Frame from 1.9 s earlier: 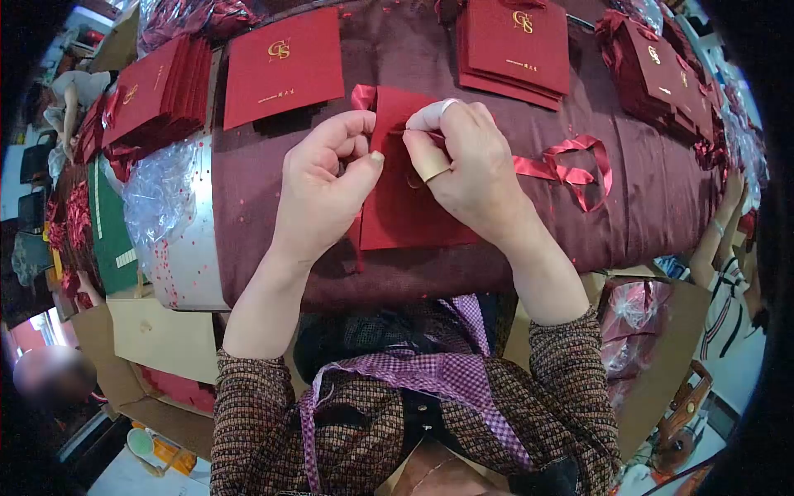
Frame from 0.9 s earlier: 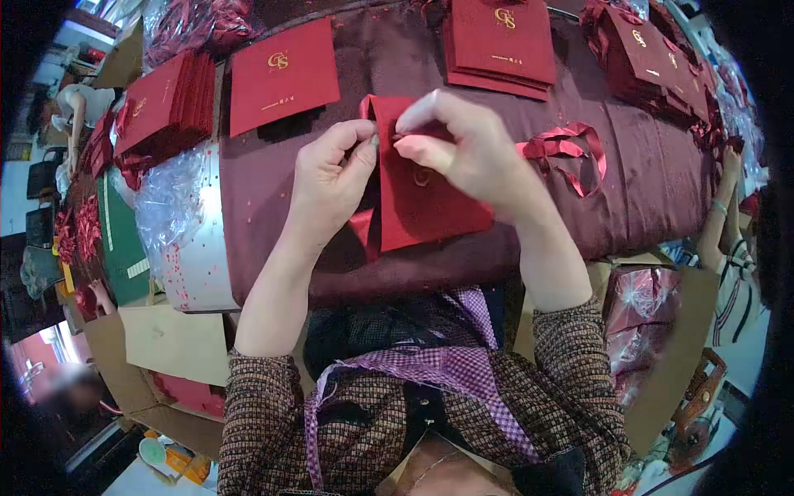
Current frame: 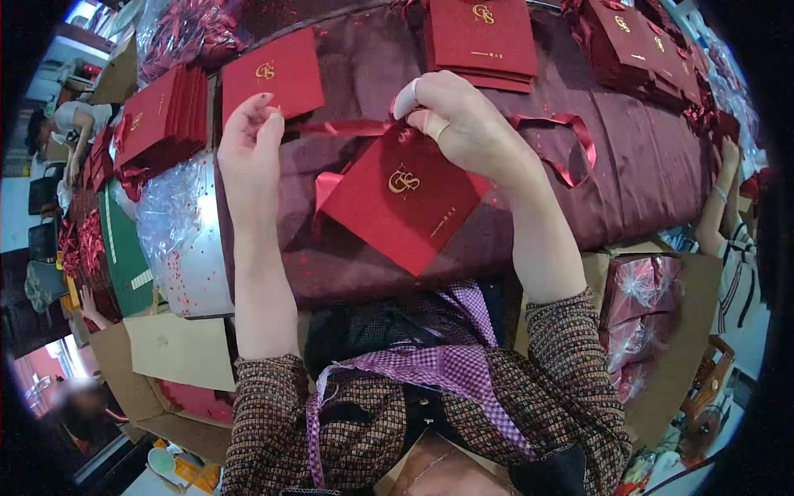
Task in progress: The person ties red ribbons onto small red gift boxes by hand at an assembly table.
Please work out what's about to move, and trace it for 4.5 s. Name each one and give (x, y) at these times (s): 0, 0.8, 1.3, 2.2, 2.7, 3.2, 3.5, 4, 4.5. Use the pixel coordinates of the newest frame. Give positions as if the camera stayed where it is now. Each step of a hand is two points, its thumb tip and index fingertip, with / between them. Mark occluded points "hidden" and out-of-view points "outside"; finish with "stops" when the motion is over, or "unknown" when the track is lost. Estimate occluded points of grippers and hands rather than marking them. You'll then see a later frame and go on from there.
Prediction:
red paper gift bag with gold logo: (406, 198) (397, 160) (397, 159) (386, 141) (395, 139) (411, 134) (416, 134) (416, 140) (426, 240)
red satin ribbon: (354, 128) (407, 109) (415, 79) (392, 97) (395, 97) (401, 100) (406, 98) (404, 103) (414, 224)
left hand: (274, 110)/(280, 101) (335, 151)/(336, 146) (308, 155)/(322, 150) (334, 154)/(337, 145) (343, 158)/(349, 142) (359, 165)/(366, 152) (361, 161)/(367, 144) (365, 171)/(367, 164) (373, 181)/(372, 191)
right hand: (411, 116)/(409, 112) (453, 117)/(460, 104) (552, 51)/(519, 8) (383, 164)/(388, 159) (379, 160)/(386, 160) (388, 162)/(397, 161) (383, 155)/(392, 156) (389, 179)/(400, 164) (399, 179)/(408, 166)

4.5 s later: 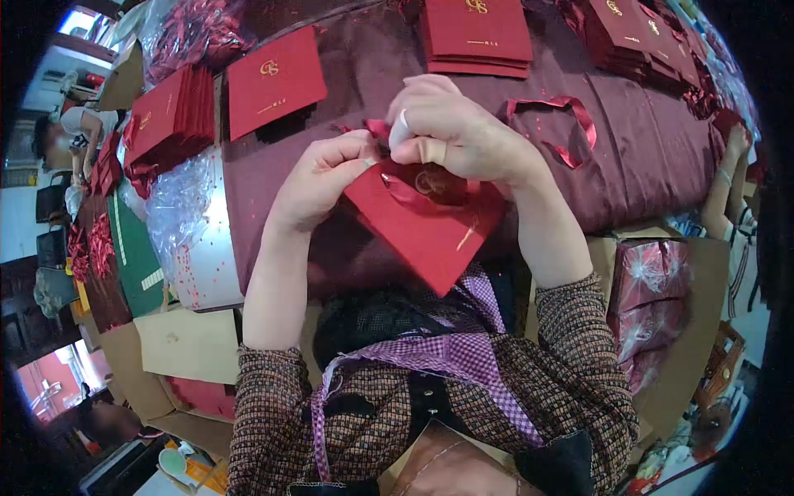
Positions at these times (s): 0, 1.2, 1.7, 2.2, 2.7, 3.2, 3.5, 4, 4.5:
red paper gift bag with gold logo: (428, 217) (404, 203) outside (471, 21) (474, 15) stops
red satin ribbon: (416, 201) (386, 142) outside outside outside stops
stack of flat red paper bags: (275, 82) (275, 82) (275, 82) (275, 82) (277, 74) (281, 83) (249, 85) (292, 196) (311, 180)
red satin ribbon: (561, 119) (561, 119) (561, 119) (561, 119) (561, 119) (561, 119) (561, 119) (561, 119) (519, 111)
left hand: (375, 162)/(374, 173) (340, 149)/(353, 115) (317, 71)/(358, 79) (272, 119)/(297, 116) (252, 63)/(235, 75) (235, 76)/(243, 83) (191, 83)/(211, 62) (274, 175)/(275, 155) (273, 166)/(248, 148)
right hand: (399, 158)/(407, 146) (461, 296)/(406, 229) outside (478, 60)/(467, 20) (390, 58)/(380, 44) (285, 53)/(304, 67) (274, 46)/(289, 28) (336, 273)/(301, 222) (544, 123)/(539, 104)

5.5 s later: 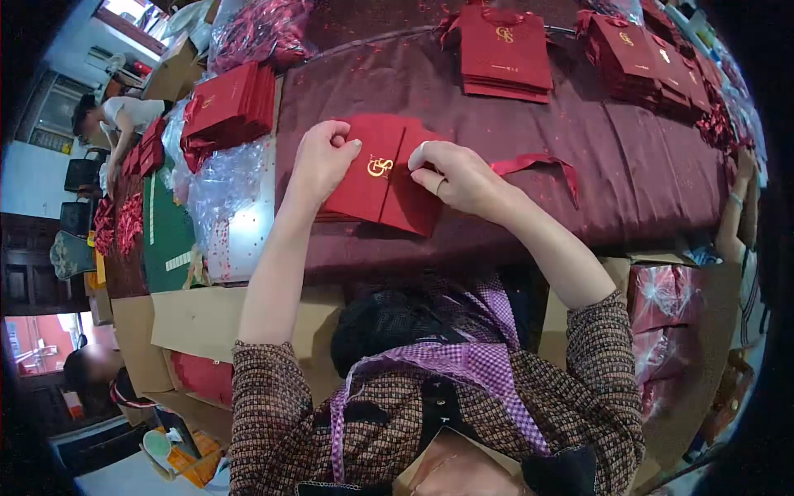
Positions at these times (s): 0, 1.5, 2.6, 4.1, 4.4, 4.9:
red paper gift bag with gold logo: (387, 174) (406, 190) (451, 212) (419, 192) (423, 182) (423, 159)
red satin ribbon: (533, 164) (527, 178) (438, 163) (439, 150) (447, 168) (435, 134)
left hand: (357, 144)/(345, 132) (369, 163)/(363, 144) (401, 170)/(405, 164) (377, 176)/(372, 177) (372, 166)/(371, 169) (383, 161)/(383, 150)
right hand: (418, 174)/(419, 165) (395, 156)/(400, 151) (419, 141)/(405, 131) (504, 212)/(475, 207) (505, 224)/(496, 213) (465, 215)/(460, 200)

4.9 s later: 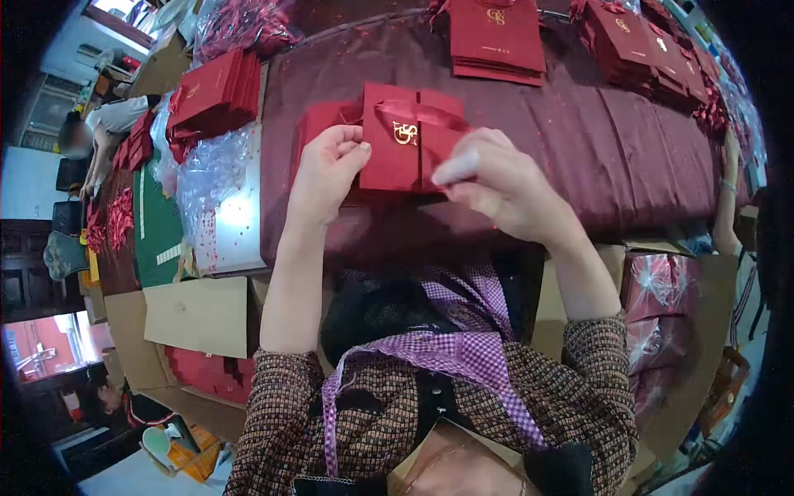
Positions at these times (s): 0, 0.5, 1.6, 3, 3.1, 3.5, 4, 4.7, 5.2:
red paper gift bag with gold logo: (409, 140) (421, 149) (431, 133) (439, 138) (441, 135) (445, 150) (441, 181) (435, 234) (411, 228)
red satin ribbon: (422, 114) (433, 119) (437, 118) (459, 122) (459, 121) (458, 118) (431, 127) (418, 171) (388, 235)
left hand: (368, 144)/(368, 133) (381, 175)/(381, 139) (386, 181)/(392, 158) (394, 181)/(402, 157) (395, 183)/(404, 156) (403, 172)/(410, 155) (409, 194)/(405, 182) (400, 233)/(403, 227) (327, 162)/(334, 122)
right hand: (454, 198)/(449, 182) (422, 181)/(420, 168) (411, 178)/(419, 176) (420, 191)/(424, 183) (421, 188)/(425, 180) (437, 180)/(440, 178) (453, 197)/(427, 153) (452, 226)/(447, 224) (458, 239)/(433, 229)

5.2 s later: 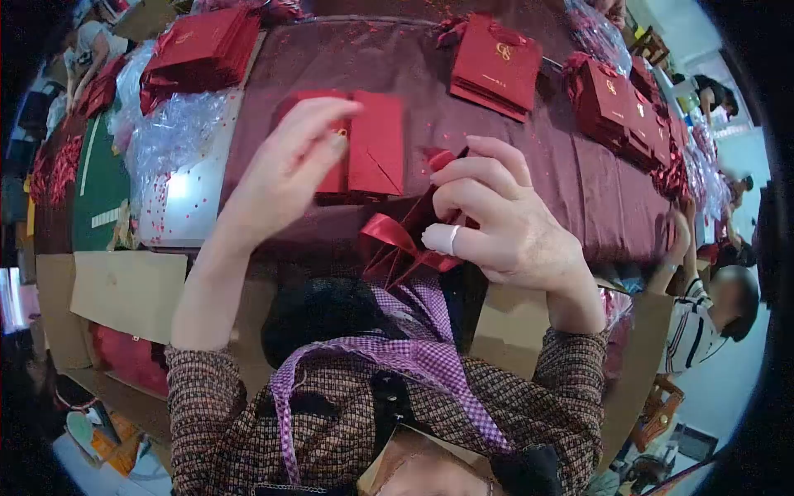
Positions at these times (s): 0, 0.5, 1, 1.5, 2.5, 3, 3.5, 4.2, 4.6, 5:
red paper gift bag with gold logo: (416, 229) (414, 207) (450, 171) (482, 152) (468, 174) (458, 147) (438, 123) (432, 120) stops
red satin ribbon: (391, 233) (386, 242) (406, 139) (408, 131) (412, 112) (409, 111) (400, 67) (397, 66) (395, 67) (391, 71)
left hand: (335, 145)/(352, 106) (333, 101)/(330, 129) (246, 148)/(252, 162) (214, 195)/(216, 199) (368, 203)/(374, 193) (393, 143)/(386, 107) (369, 113)/(376, 103) (352, 108)/(351, 95) (348, 113)/(350, 105) (355, 117)/(354, 107)
right hand: (458, 248)/(441, 234) (450, 221)/(435, 213) (457, 132)/(448, 118) (459, 122)/(449, 82) (367, 176)/(374, 157) (532, 144)/(541, 118) (672, 204)/(669, 206) (696, 217)/(695, 213) (697, 203)/(693, 202) (695, 210)/(685, 211)

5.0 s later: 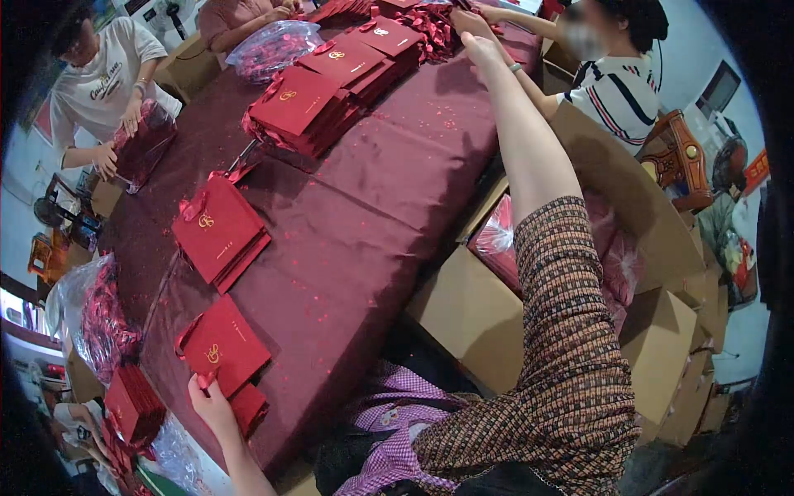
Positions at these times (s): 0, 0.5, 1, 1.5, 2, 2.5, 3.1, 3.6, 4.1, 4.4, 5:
red paper gift bag with gold logo: (226, 346) (224, 349) (219, 351) (215, 356) (217, 355) (224, 348) (223, 348) (223, 353) (227, 346) (238, 388) (246, 404)
red satin ribbon: (187, 335) (186, 337) (185, 337) (183, 339) (176, 346) (184, 339) (184, 342) (183, 339) (186, 326) (199, 360) (198, 380)
red satin ribbon: hidden hidden hidden hidden hidden hidden (317, 242) (299, 337) (309, 306) (307, 342) (289, 366)
left hand: (208, 378)/(203, 372) (208, 380)/(201, 372) (211, 381)/(200, 374) (196, 381)/(198, 372) (177, 400)/(163, 390) (218, 379)/(196, 365) (219, 379)/(193, 370) (206, 376)/(193, 372) (202, 361)/(196, 356) (215, 397)/(203, 378) (227, 412)/(210, 397)
right hand: (461, 33)/(464, 45) (457, 46)/(456, 63) (438, 76)/(433, 84) (364, 172)/(357, 163) (328, 300)/(307, 281) (415, 160)/(419, 144) (297, 199)/(285, 175) (313, 314)/(286, 307) (280, 345)/(275, 340) (233, 373)/(223, 366) (218, 390)/(216, 385)

